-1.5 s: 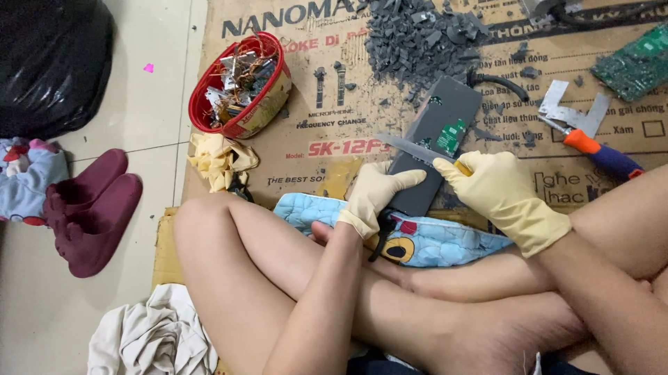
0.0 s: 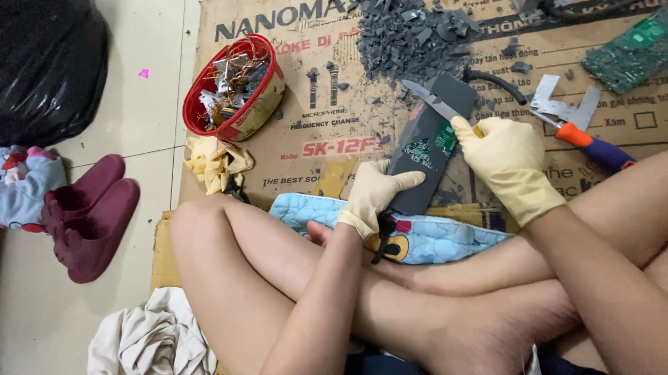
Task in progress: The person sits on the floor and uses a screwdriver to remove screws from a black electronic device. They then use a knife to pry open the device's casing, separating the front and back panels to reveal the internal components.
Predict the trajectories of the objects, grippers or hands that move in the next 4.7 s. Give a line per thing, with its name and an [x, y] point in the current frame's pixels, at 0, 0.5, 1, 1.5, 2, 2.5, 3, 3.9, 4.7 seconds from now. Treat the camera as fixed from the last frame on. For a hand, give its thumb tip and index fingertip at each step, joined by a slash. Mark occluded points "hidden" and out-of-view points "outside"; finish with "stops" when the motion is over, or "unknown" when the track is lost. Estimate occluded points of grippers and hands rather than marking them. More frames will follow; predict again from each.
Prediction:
dark gray potted electronic module: [431, 141] [439, 141] [418, 110] [417, 110] [417, 104] stops
knife with yellow handle: [447, 111] [467, 92] [410, 151] [410, 147] [432, 112] [412, 138] [407, 108] [414, 82] [416, 153]
left hand: [416, 179]/[412, 175] [436, 176]/[414, 163] [415, 160]/[401, 154] [415, 162]/[397, 161] [418, 160]/[400, 157] [419, 163]/[400, 158] [422, 163]/[401, 155] [420, 160]/[403, 155] [420, 156]/[403, 160]
right hand: [460, 122]/[483, 146] [480, 113]/[496, 135] [423, 164]/[444, 179] [422, 161]/[445, 164] [444, 124]/[465, 134] [420, 153]/[444, 160] [418, 122]/[439, 126] [425, 97]/[444, 86] [433, 166]/[451, 175]

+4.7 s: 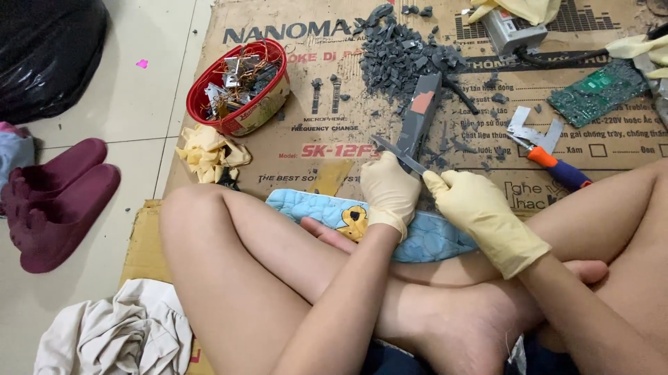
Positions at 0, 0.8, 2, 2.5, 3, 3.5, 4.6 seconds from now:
dark gray potted electronic module: [417, 120] [421, 119] [436, 122] [440, 133] [444, 129] [441, 130] [437, 124]
knife with yellow handle: [411, 164] [414, 157] [425, 138] [423, 109] [443, 138] [444, 144] [495, 116]
left hand: [413, 167]/[397, 170] [419, 169]/[403, 168] [422, 175]/[409, 164] [424, 174]/[411, 154] [420, 175]/[409, 164] [426, 179]/[412, 170] [422, 174]/[409, 162]
right hand: [428, 174]/[439, 186] [427, 172]/[444, 179] [445, 150]/[455, 159] [431, 117]/[452, 137] [460, 147]/[471, 167] [456, 156]/[470, 170] [501, 134]/[505, 152]

